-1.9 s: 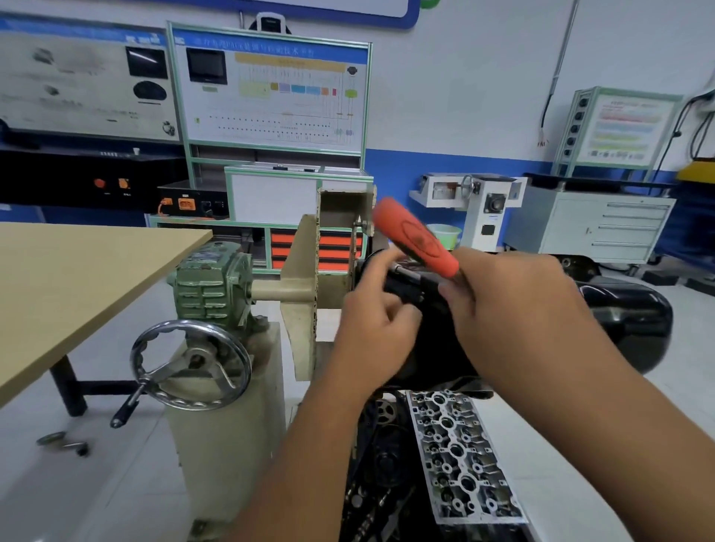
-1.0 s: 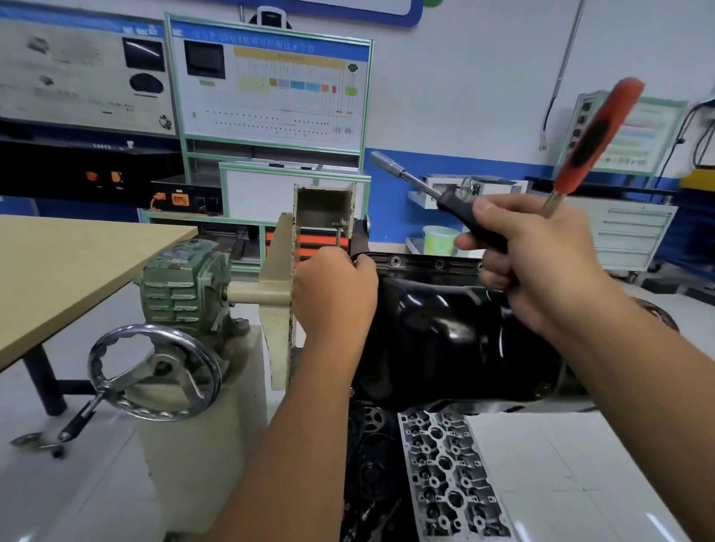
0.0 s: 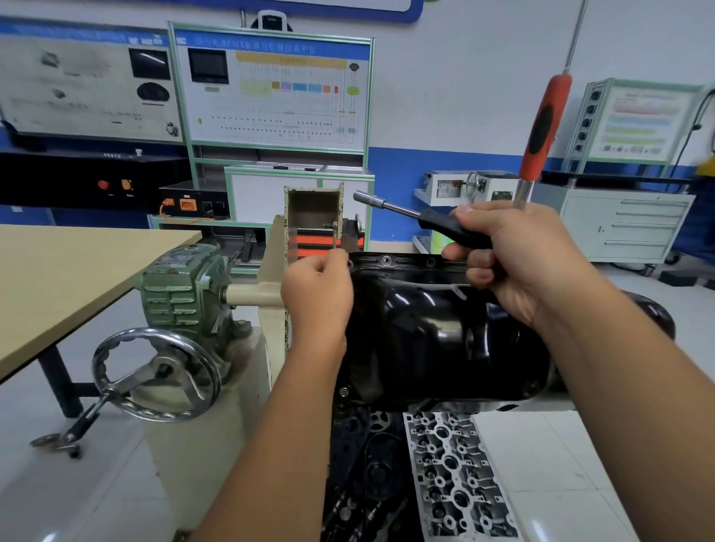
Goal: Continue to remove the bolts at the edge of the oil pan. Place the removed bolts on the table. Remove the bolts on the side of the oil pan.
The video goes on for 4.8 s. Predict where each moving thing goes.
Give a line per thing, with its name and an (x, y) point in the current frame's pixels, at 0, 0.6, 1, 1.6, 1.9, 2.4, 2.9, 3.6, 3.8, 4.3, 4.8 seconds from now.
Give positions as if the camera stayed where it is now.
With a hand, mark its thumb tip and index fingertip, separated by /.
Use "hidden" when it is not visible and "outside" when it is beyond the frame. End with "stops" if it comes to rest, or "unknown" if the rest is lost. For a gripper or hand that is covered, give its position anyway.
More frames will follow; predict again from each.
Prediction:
red-handled ratchet wrench with socket extension: (523, 193) (392, 273) (72, 364) outside outside outside (117, 411) (394, 448) (384, 440) (425, 405) (379, 444)
handful of small bolts: hidden (176, 307) hidden hidden hidden outside outside outside outside hidden hidden
left hand: (337, 259)/(335, 280) (177, 281)/(206, 284) outside outside outside outside outside (338, 374)/(348, 390) (334, 359)/(342, 381) (349, 339)/(346, 371) (336, 335)/(339, 358)
right hand: (456, 214)/(458, 215) (311, 265)/(303, 264) outside outside outside outside (26, 412)/(21, 410) (324, 437)/(338, 424) (310, 429)/(331, 413) (326, 392)/(330, 391) (306, 398)/(286, 410)

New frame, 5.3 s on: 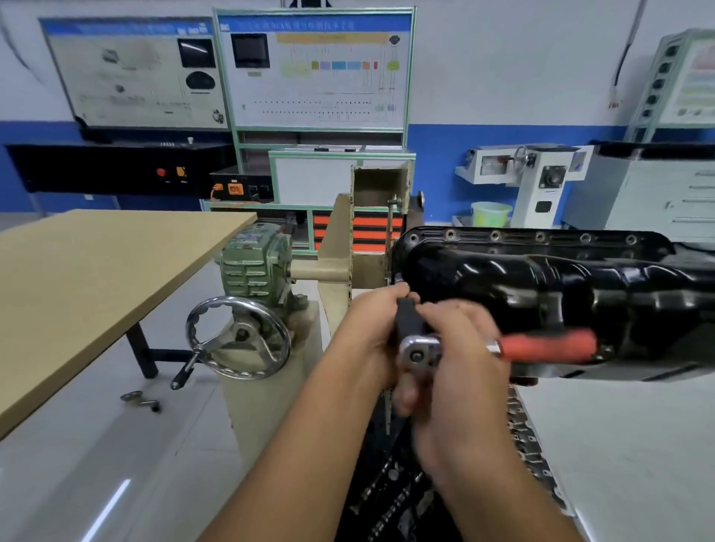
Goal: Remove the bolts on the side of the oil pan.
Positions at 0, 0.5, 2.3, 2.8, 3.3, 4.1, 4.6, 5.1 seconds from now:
red-handled ratchet wrench with socket extension: (492, 348) (413, 332) (448, 365) (471, 375) (476, 366) (488, 343) (429, 330) (456, 343)
left hand: (408, 294)/(421, 311) (413, 306)/(425, 312) (401, 320)/(408, 349) (419, 324)/(425, 348) (429, 316)/(429, 347) (439, 317)/(437, 348) unknown
right hand: (416, 306)/(413, 323) (351, 319)/(381, 332) (382, 356)/(420, 365) (402, 352)/(429, 365) (418, 344)/(440, 367) (444, 343)/(467, 347) (411, 359)/(439, 377) (427, 360)/(433, 373)

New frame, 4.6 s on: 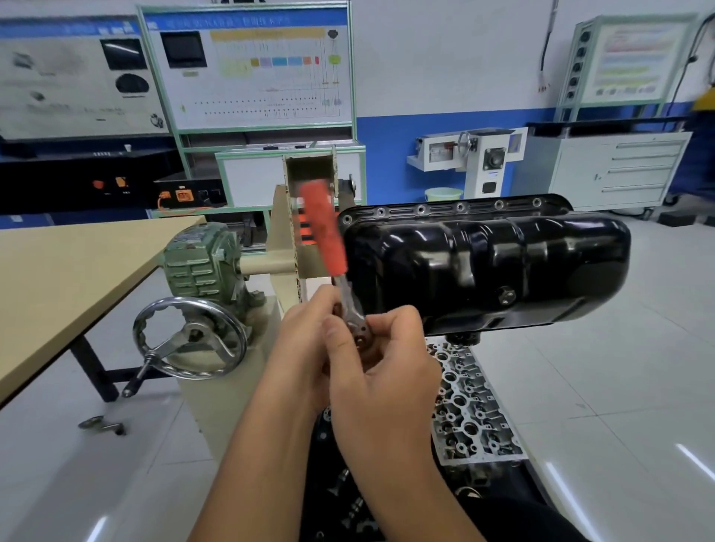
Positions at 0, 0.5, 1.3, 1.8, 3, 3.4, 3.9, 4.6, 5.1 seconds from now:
red-handled ratchet wrench with socket extension: (344, 291) (380, 304) (319, 321) (336, 316) (356, 315) (363, 317) (372, 320) (390, 335) (378, 329)
right hand: (329, 318)/(357, 331) (344, 317)/(353, 329) (316, 350)/(319, 313) (327, 346)/(336, 309) (317, 346)/(329, 326) (320, 339)/(330, 314) (317, 334)/(336, 322) (339, 316)/(354, 306) (329, 322)/(353, 300)

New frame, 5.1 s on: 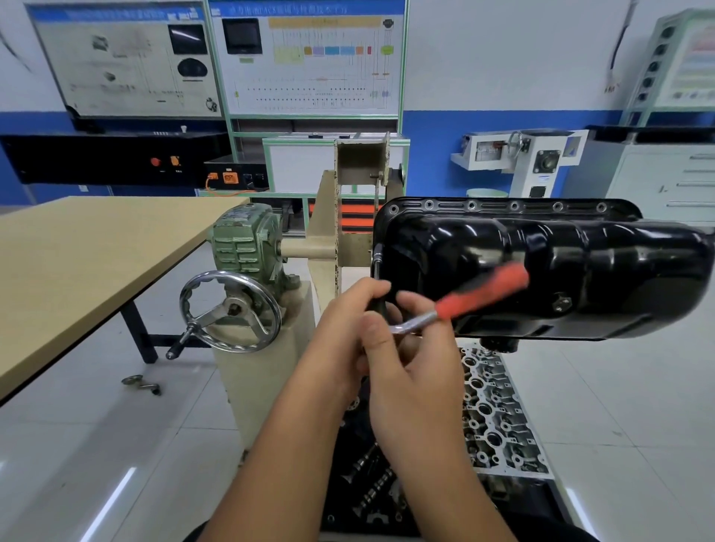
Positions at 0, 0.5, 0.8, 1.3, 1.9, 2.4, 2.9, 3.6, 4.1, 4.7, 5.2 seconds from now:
red-handled ratchet wrench with socket extension: (420, 321) (407, 305) (438, 344) (407, 326) (445, 326) (439, 347) (460, 353) (509, 364) (518, 363) (512, 359) (455, 375)
left hand: (395, 290)/(396, 313) (400, 289)/(395, 316) (394, 289)/(398, 318) (403, 294)/(400, 317) (405, 285)/(417, 317) (406, 292)/(394, 324) (374, 280)/(391, 298) (374, 244)/(387, 244) (381, 249)/(371, 236) (354, 247)/(355, 242) (383, 312)/(390, 323)
right hand: (373, 307)/(399, 288) (360, 320)/(394, 299) (394, 315)/(395, 319) (363, 325)/(388, 317) (408, 302)/(403, 317) (400, 317)/(385, 339) (418, 328)/(412, 335) (441, 347)/(438, 316) (451, 345)/(445, 317) (447, 348)/(442, 326) (402, 365)/(400, 335)

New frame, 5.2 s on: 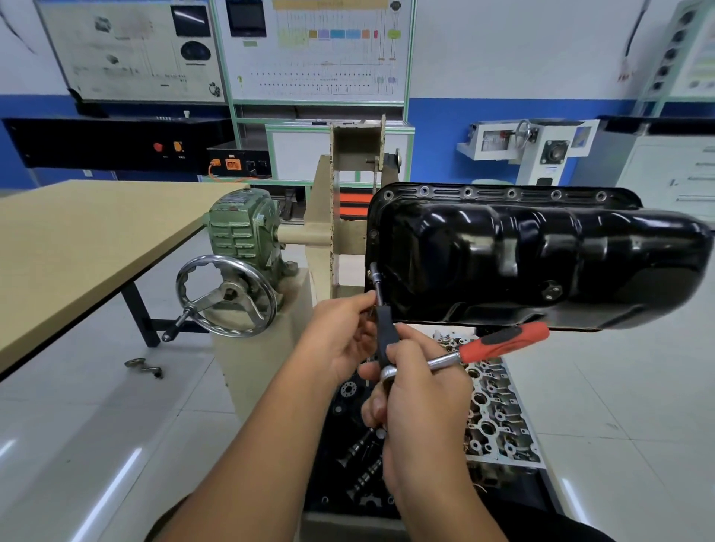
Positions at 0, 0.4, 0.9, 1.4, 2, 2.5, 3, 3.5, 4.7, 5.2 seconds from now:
red-handled ratchet wrench with socket extension: (444, 361) (428, 374) (431, 375) (429, 375) (442, 386) (395, 353) (422, 333) (405, 331) (390, 314) (368, 320)
left hand: (376, 298)/(382, 309) (377, 291)/(386, 311) (376, 293)/(382, 311) (374, 296)/(382, 314) (378, 287)/(384, 306) (381, 298)/(382, 317) (413, 296)/(405, 322) (394, 289)/(395, 316) (391, 313)/(381, 339) (392, 312)/(377, 347)
right hand: (390, 350)/(387, 320) (376, 356)/(380, 319) (376, 360)/(380, 329) (376, 359)/(376, 335) (383, 344)/(370, 326) (349, 339)/(370, 343) (375, 335)/(406, 350) (353, 337)/(384, 330) (353, 346)/(377, 320) (349, 353)/(359, 329)

